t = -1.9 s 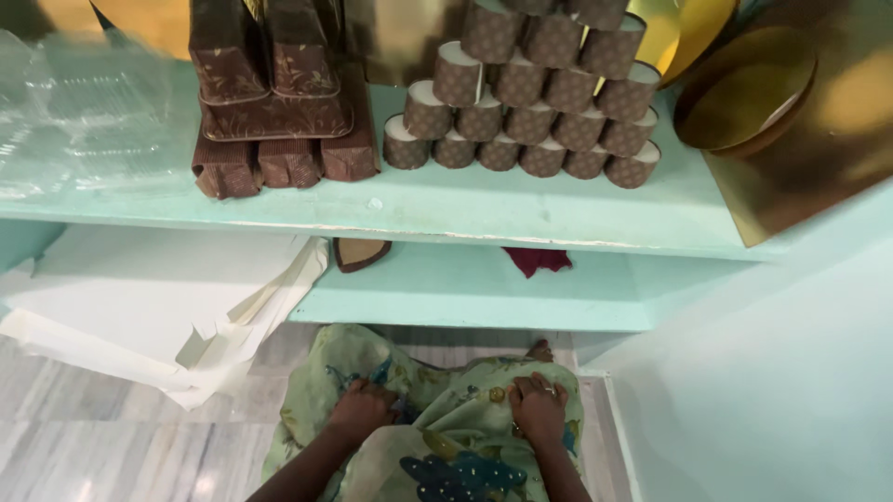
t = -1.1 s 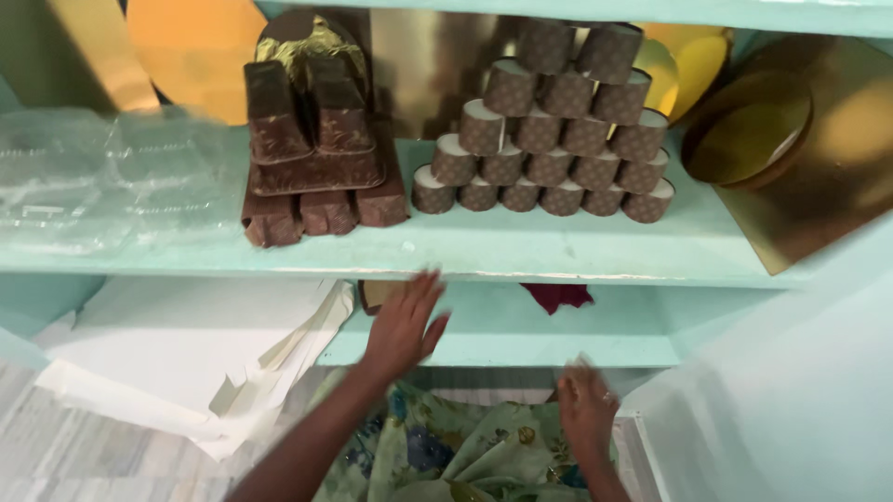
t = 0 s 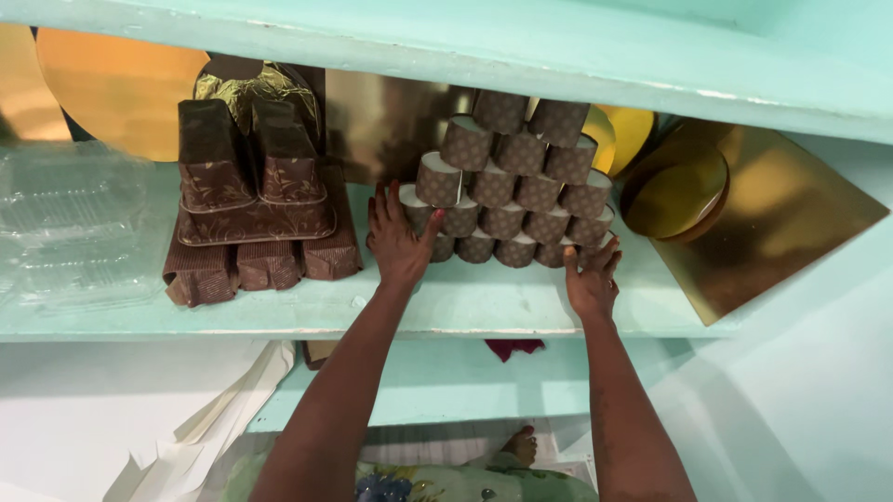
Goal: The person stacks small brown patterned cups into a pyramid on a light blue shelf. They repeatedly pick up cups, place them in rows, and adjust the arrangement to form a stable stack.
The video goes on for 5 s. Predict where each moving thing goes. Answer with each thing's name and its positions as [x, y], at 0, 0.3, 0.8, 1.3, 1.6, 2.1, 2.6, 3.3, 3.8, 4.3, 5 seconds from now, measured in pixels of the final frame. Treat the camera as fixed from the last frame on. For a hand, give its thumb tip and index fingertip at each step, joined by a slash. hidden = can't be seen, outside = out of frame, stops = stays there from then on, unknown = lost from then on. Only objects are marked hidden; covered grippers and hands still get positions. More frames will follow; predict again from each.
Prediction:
brown patterned paper cup: [438, 180] [450, 172] [509, 176] [548, 182] [543, 173] [520, 162] stops
brown patterned paper cup: [585, 195] [589, 194] [597, 204] [634, 216] [624, 212] [638, 211] [646, 222] [649, 231] [662, 268] [669, 274] [557, 296]
brown patterned paper cup: [569, 159] [576, 158] [617, 169] [661, 182] [651, 182] [639, 188] [651, 198] [654, 207] [685, 288] [679, 298] [617, 283]
brown patterned paper cup: [502, 220] [508, 216] [556, 227] [595, 241] [585, 234] [561, 219] [568, 217] [562, 215] [589, 217] stops
brown patterned paper cup: [459, 218] [468, 210] [520, 214] [558, 220] [554, 212] [536, 195] stops
brown patterned paper cup: [416, 206] [428, 198] [484, 201] [523, 204] [514, 191] [495, 183] stops
brown patterned paper cup: [438, 247] [449, 238] [497, 238] [529, 239] hidden hidden hidden [510, 217] stops
brown patterned paper cup: [474, 247] [483, 241] [526, 249] [558, 257] [548, 251] [537, 241] [543, 239] [539, 239] [544, 233] stops
brown patterned paper cup: [515, 250] [520, 248] [564, 269] [591, 279] hidden hidden hidden hidden hidden [582, 256] [582, 256]
brown patterned paper cup: [587, 227] [590, 225] [600, 235] hidden hidden hidden hidden hidden [625, 228] [627, 237] [627, 237]
brown patterned paper cup: [597, 254] [598, 255] hidden hidden hidden [638, 245] [641, 245] [647, 258] stops
left hand: [444, 214]/[393, 181] [456, 206]/[412, 172] [507, 211]/[470, 175] [550, 257]/[522, 195] [550, 276]/[537, 210] [548, 272]/[538, 228] [540, 271]/[535, 249] [469, 216]/[442, 187] [471, 223]/[455, 199] [465, 229]/[444, 202] [482, 258]/[463, 224]
right hand: [566, 249]/[619, 237] [577, 244]/[626, 233] [600, 242]/[635, 240] [630, 248]/[683, 247] [584, 242]/[652, 229] [560, 246]/[604, 218] [574, 240]/[626, 220] [549, 247]/[601, 218] [561, 253]/[586, 222] [662, 317]/[741, 325] [549, 308]/[589, 274]

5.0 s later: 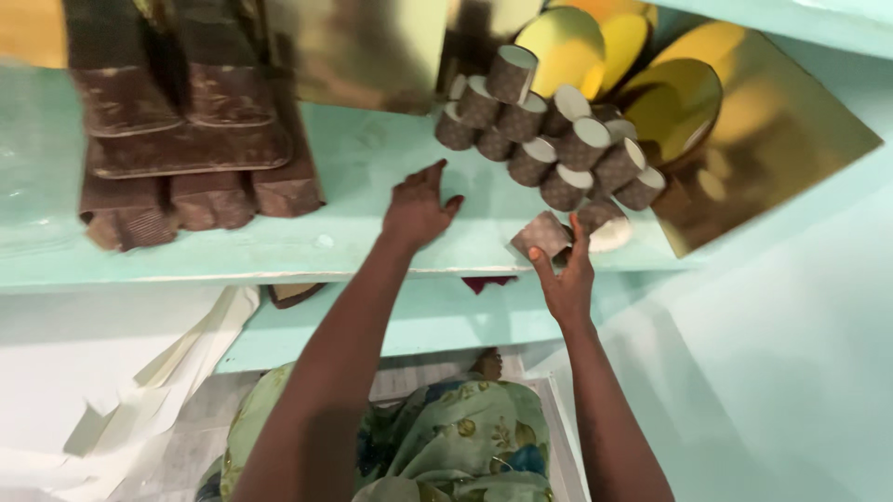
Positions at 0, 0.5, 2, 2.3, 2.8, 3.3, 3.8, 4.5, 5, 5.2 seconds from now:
brown patterned paper cup: [541, 238] [470, 197] [398, 154] [386, 161] [382, 142] stops
brown patterned paper cup: [603, 224] [604, 239] [454, 241] [454, 241] [454, 241] [457, 241] [412, 187] [379, 174] [393, 175] [393, 175]
left hand: [460, 198]/[439, 160] [457, 213]/[451, 201] [403, 175]/[369, 144] [395, 192]/[358, 148] [394, 173]/[357, 126] [450, 244]/[402, 185] [428, 215]/[390, 158] [408, 238]/[357, 178] [414, 238]/[370, 179] [413, 240]/[371, 182]
right hand: [532, 251]/[574, 216] [541, 239]/[600, 204] [517, 219]/[528, 199] [513, 230]/[524, 209] [502, 228]/[513, 210] [506, 225]/[516, 209] [512, 218]/[519, 212] [476, 196]/[478, 186] [435, 120]/[430, 113] [431, 114]/[422, 117]

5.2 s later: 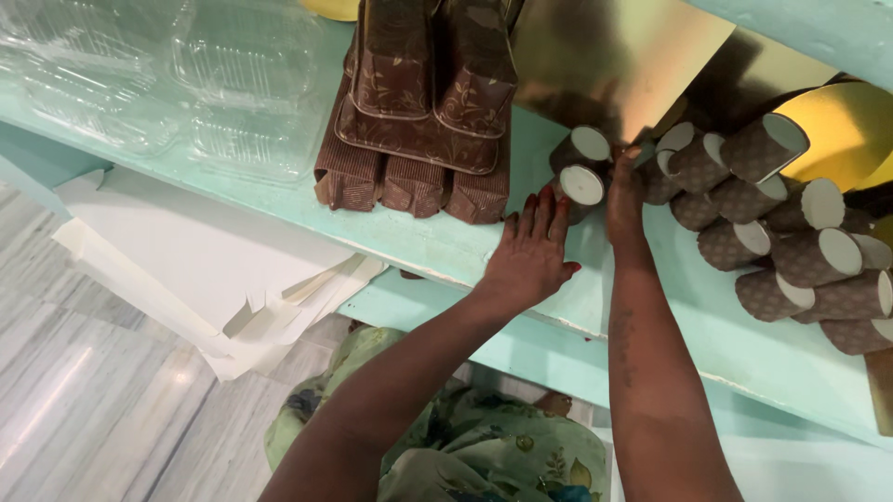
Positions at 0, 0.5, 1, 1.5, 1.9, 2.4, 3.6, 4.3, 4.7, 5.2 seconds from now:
brown patterned paper cup: [763, 148] [763, 148] [763, 148] [763, 148] [763, 148] [763, 148] [763, 148] [751, 151] [750, 125] [595, 148]
brown patterned paper cup: [818, 258] [818, 258] [818, 258] [804, 251] [730, 208] [639, 178] [581, 150] [610, 174] stops
left hand: [576, 267]/[558, 196] [569, 262]/[551, 190] [568, 262]/[549, 195] [565, 260]/[556, 198] [568, 268]/[563, 203] [568, 267]/[564, 202] [571, 267]/[572, 209] [567, 279]/[578, 252] [567, 281]/[561, 280] [559, 283]/[559, 281]
right hand: [640, 147]/[616, 141] [626, 178]/[609, 166] [715, 289]/[714, 278] [781, 236]/[843, 222] [702, 216]/[759, 191] [632, 177]/[665, 153] [550, 123]/[557, 124] [742, 111]/[787, 94] [735, 113]/[774, 95] [588, 146]/[622, 108]

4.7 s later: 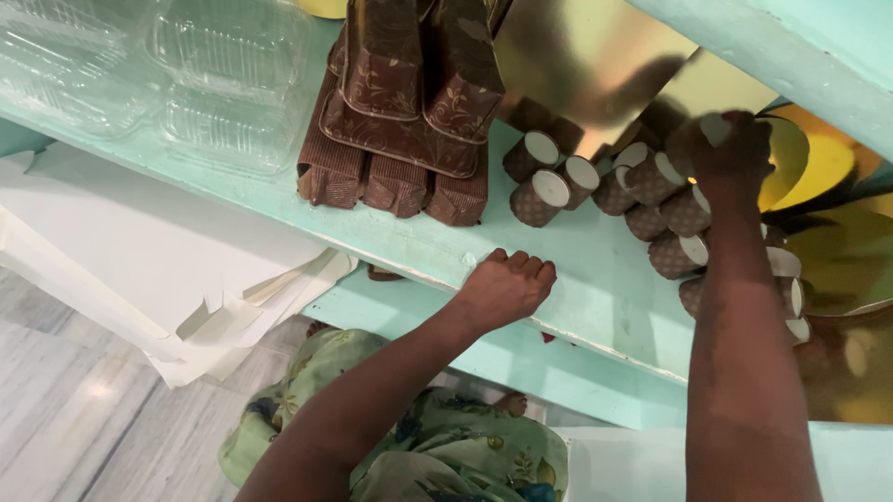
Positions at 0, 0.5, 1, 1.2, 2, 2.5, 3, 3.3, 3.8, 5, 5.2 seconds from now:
brown patterned paper cup: [699, 144] [564, 154] stops
brown patterned paper cup: [687, 211] [687, 211] [684, 208] [683, 210] [619, 247] [619, 247] [619, 247] [619, 247] [611, 249] [594, 252] [594, 252]
brown patterned paper cup: [654, 177] [654, 177] [654, 177] [654, 177] [654, 177] [653, 170] [644, 159] [638, 156] stops
right hand: [686, 132]/[718, 118] [560, 152]/[591, 119] [679, 195]/[714, 182] [680, 201]/[711, 190] [663, 192]/[709, 169] [648, 179]/[679, 158] [633, 183]/[670, 161] [623, 191]/[657, 170] [600, 197]/[637, 190] [662, 202]/[674, 195] [662, 207]/[688, 195]

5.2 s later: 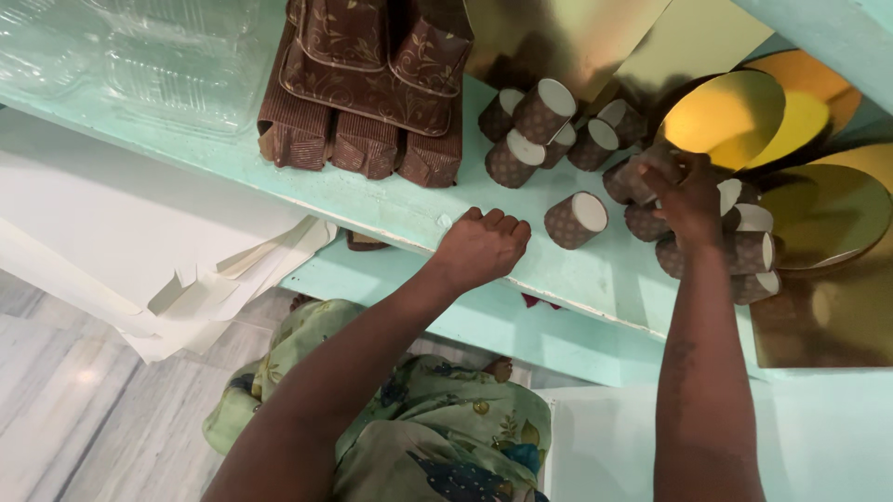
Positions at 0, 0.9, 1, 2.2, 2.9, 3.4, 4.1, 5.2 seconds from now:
brown patterned paper cup: [621, 121] [621, 121] [621, 121] [621, 121] [621, 121] [621, 121] [621, 121] [588, 137]
brown patterned paper cup: [593, 144] [590, 143] [591, 144] [630, 176] [630, 176] [653, 157] [607, 173] [607, 173]
brown patterned paper cup: [627, 180] [592, 169] stops
brown patterned paper cup: [646, 220] hidden hidden [632, 229] [603, 216] stops
right hand: [641, 171]/[667, 159] [600, 154]/[604, 145] [602, 155]/[604, 151] [656, 243]/[655, 237] [661, 189]/[659, 183] [674, 173]/[674, 170] [671, 176]/[671, 166] [604, 127]/[629, 117]

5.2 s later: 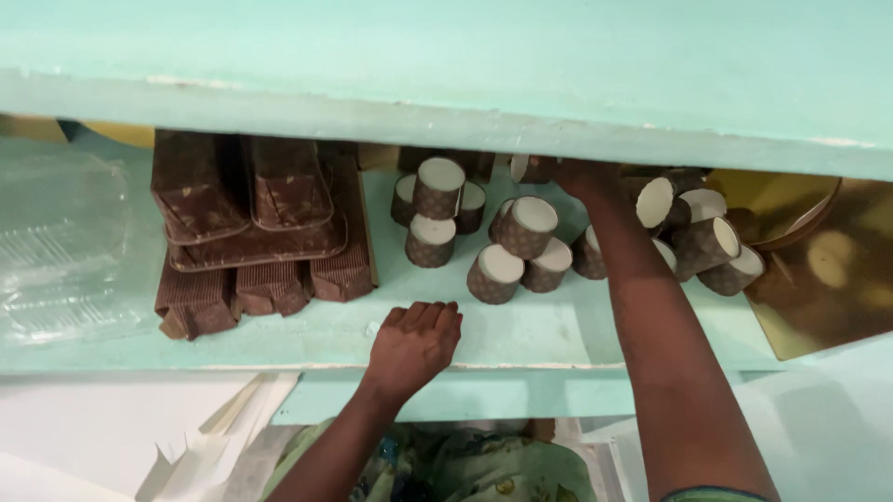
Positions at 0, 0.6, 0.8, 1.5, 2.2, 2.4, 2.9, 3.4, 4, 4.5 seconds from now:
brown patterned paper cup: [532, 169] [529, 180] [530, 179] [642, 276] [623, 285] stops
brown patterned paper cup: [647, 201] [647, 201] [647, 201] [647, 201] [647, 201] [647, 201] [644, 198] [681, 174] [642, 222] [625, 234]
right hand: [539, 158]/[561, 138] [529, 164]/[544, 148] [520, 164]/[538, 145] [661, 285]/[692, 260] [601, 312]/[614, 292] [626, 307]/[643, 292] [647, 212]/[664, 203] [694, 201]/[694, 195] [671, 248]/[673, 240] [664, 225]/[684, 210]

